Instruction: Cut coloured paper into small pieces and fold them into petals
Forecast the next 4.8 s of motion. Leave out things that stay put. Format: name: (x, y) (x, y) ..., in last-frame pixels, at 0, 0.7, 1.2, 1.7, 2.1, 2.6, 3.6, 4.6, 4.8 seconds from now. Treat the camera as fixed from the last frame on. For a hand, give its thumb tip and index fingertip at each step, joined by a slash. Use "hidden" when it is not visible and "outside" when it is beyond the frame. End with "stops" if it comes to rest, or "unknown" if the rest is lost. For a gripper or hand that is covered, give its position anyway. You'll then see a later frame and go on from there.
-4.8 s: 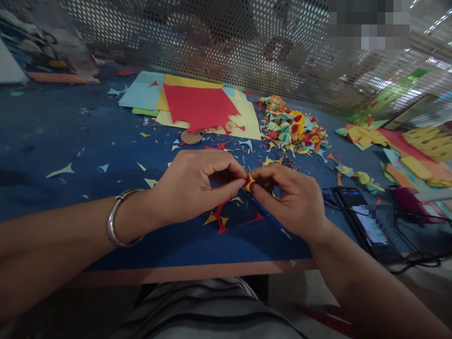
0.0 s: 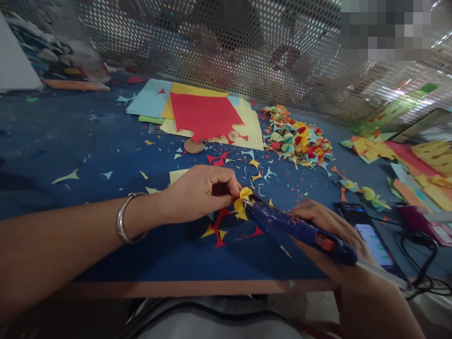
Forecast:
folded yellow and red paper petal: (242, 200) (242, 201) (242, 202) (242, 202) (242, 202) (242, 201) (244, 203) (226, 158) (226, 159)
dark blue glue gun: (304, 231) (303, 232) (303, 233) (303, 234) (302, 234) (304, 233) (294, 198) (317, 209) (317, 209)
left hand: (232, 200)/(236, 201) (232, 200)/(236, 202) (230, 201)/(235, 203) (230, 200)/(235, 203) (230, 201)/(235, 204) (232, 200)/(234, 202) (237, 206)/(235, 200) (225, 166)/(219, 159) (223, 164)/(219, 160)
right hand: (294, 237)/(290, 225) (295, 236)/(290, 226) (298, 237)/(292, 224) (298, 236)/(292, 229) (296, 235)/(293, 229) (297, 234)/(292, 227) (306, 210)/(299, 187) (234, 197)/(233, 199) (230, 195)/(231, 197)

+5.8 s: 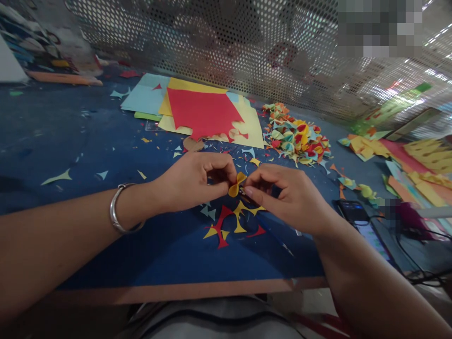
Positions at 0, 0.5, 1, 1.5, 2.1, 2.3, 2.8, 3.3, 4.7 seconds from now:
folded yellow and red paper petal: (237, 185) (239, 186) (239, 189) (239, 193) (237, 183) (240, 182) (237, 176) (239, 177) (254, 157)
left hand: (225, 184)/(231, 185) (226, 186)/(233, 189) (226, 186)/(235, 191) (227, 190)/(234, 193) (232, 187)/(232, 182) (232, 187)/(233, 182) (229, 180)/(230, 179) (229, 181)/(230, 183) (234, 178)/(229, 175)
right hand: (248, 189)/(248, 195) (248, 190)/(250, 197) (248, 192)/(250, 198) (246, 193)/(249, 199) (252, 179)/(250, 176) (249, 185)/(248, 182) (250, 184)/(249, 182) (248, 181)/(248, 180) (264, 166)/(265, 170)

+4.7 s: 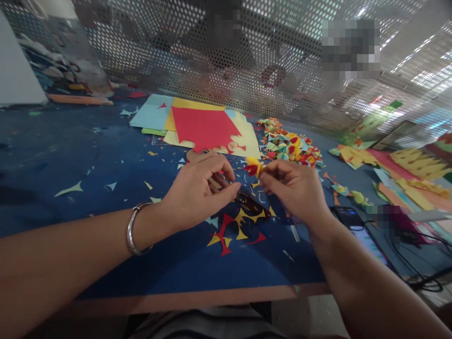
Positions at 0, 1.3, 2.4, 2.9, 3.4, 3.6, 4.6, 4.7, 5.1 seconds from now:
thin blue pen: (274, 239) (274, 239) (271, 231) (205, 108) (227, 125) (227, 151) (214, 125) stops
black thread snips: (249, 203) (249, 203) hidden (248, 201) (248, 190) (253, 184) (251, 184) (250, 181) (245, 171)
left hand: (236, 186)/(231, 184) (239, 193)/(246, 188) (254, 223)/(264, 217) (212, 135)/(219, 141) (215, 142)/(213, 152) (219, 175)/(215, 166) (211, 138)/(207, 153) (208, 136)/(210, 152) (204, 139)/(208, 147)
right hand: (261, 175)/(262, 179) (302, 222)/(301, 213) (279, 240)/(281, 247) (258, 209)/(259, 211) (259, 198)/(257, 198) (263, 193)/(264, 194) (255, 191)/(257, 201) unknown

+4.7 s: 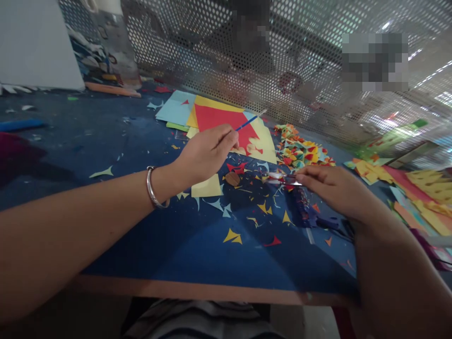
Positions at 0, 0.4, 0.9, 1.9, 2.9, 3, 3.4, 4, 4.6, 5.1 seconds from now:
thin blue pen: (245, 124) (241, 126) (220, 87) (241, 119) (257, 179) (261, 180) (262, 181) (248, 208) (244, 215) (244, 215)
black thread snips: (269, 183) (264, 172) (262, 162) (304, 164) (274, 196) (269, 197) (270, 206) stops
brown cardboard disc: (215, 153) (215, 153) (215, 153) (215, 153) (215, 153) (215, 153) (215, 153) (216, 152) (256, 184) (256, 192)
red paper sheet: (223, 122) (223, 122) (223, 122) (223, 122) (223, 122) (223, 122) (223, 122) (223, 122) (223, 122) (231, 117)
left hand: (235, 134)/(234, 150) (230, 137)/(231, 145) (214, 109)/(222, 119) (230, 133)/(236, 142) (247, 182)/(242, 183) (247, 183)/(243, 184) (254, 194)/(239, 196) (219, 159)/(214, 145) (253, 198)/(262, 180) unknown

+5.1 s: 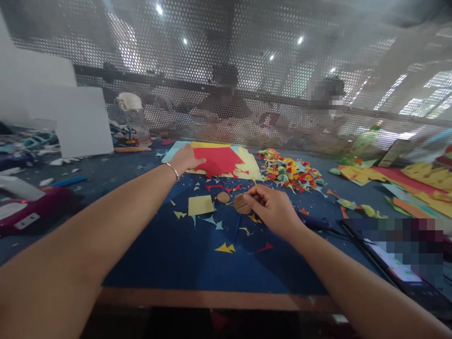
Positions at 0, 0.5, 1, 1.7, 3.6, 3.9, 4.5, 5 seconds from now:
black thread snips: (257, 217) (257, 217) (257, 217) (257, 217) (254, 203) (253, 196) (248, 190) (254, 192)
brown cardboard disc: (242, 203) (246, 199) (248, 196) (241, 192) (230, 180) (229, 181) (230, 173) (231, 167)
red paper sheet: (216, 153) (218, 148) (246, 153) (230, 173) (224, 174) (224, 173) (221, 170) (218, 167)
right hand: (245, 197)/(247, 202) (250, 192)/(252, 197) (251, 188)/(252, 194) (247, 190)/(259, 207) (261, 210)/(265, 213) (262, 205)/(267, 208) (246, 191)/(250, 197) (253, 188)/(249, 201)

